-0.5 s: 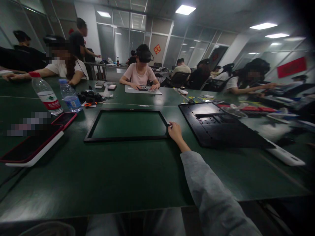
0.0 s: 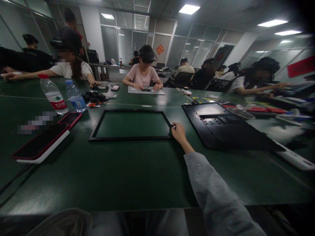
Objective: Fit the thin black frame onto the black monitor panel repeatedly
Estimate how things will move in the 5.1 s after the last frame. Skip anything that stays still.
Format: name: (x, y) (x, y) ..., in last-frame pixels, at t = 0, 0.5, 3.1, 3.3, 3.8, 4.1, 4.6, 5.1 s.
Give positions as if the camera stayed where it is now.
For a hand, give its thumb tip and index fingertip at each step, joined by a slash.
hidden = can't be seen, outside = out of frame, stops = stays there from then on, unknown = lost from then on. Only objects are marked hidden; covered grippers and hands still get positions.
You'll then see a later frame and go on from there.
thin black monitor frame: (133, 125) (133, 125) (136, 101) (134, 100) (143, 110) (140, 114) (139, 118) (140, 118)
black monitor panel: (222, 125) (222, 125) hidden (166, 116) (139, 119) stops

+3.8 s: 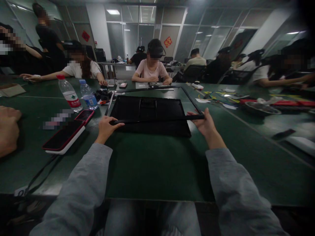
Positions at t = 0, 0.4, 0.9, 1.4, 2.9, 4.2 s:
thin black monitor frame: (153, 106) (150, 110) (148, 114) stops
left hand: (123, 123)/(117, 122) (125, 127)/(120, 125) (126, 129)/(121, 127) (114, 120)/(112, 116) (109, 120)/(108, 119) (123, 123)/(122, 116)
right hand: (203, 107)/(193, 111) (188, 119)/(188, 114) (188, 124)/(184, 117) (186, 123)/(187, 118) (184, 123)/(186, 117) (170, 123)/(173, 114)

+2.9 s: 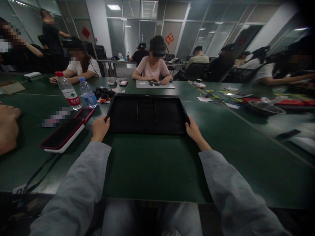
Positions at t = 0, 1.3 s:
left hand: (109, 119)/(107, 118) (122, 122)/(122, 114)
right hand: (185, 122)/(187, 116) (171, 122)/(174, 113)

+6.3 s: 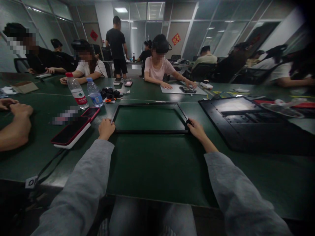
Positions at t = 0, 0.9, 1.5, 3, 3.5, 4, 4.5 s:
thin black monitor frame: (150, 118) (154, 101) (149, 119) (154, 110) (156, 97) (157, 112) (156, 110)
black monitor panel: (249, 122) (249, 122) (249, 122) (249, 122) (197, 118) (155, 116) (155, 116)
left hand: (113, 123)/(112, 121) (109, 114)/(106, 110) (112, 122)/(111, 121) (127, 125)/(122, 124) (125, 120)/(120, 120) (127, 125)/(121, 122) (129, 129)/(125, 126)
right hand: (187, 124)/(186, 119) (193, 120)/(197, 110) (187, 124)/(187, 122) unknown

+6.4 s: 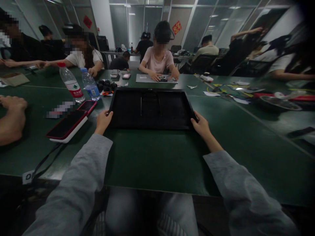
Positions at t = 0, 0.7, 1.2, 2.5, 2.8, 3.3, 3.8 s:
right hand: (191, 119)/(193, 111) (188, 117)/(190, 110) (188, 117)/(190, 110) (188, 117)/(190, 110) (192, 117)/(195, 108) (164, 117)/(164, 107) (166, 117)/(162, 108)

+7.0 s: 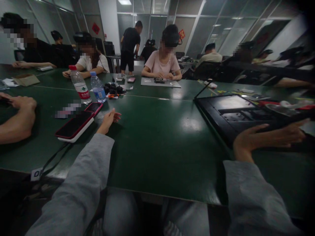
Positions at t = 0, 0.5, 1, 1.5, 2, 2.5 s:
thin black monitor frame: (249, 108) (199, 107) (158, 107) (153, 116) (152, 116) (155, 116)
left hand: (117, 104)/(120, 114) (116, 107)/(113, 107) (117, 109)/(117, 114) (116, 116)/(116, 118) stops

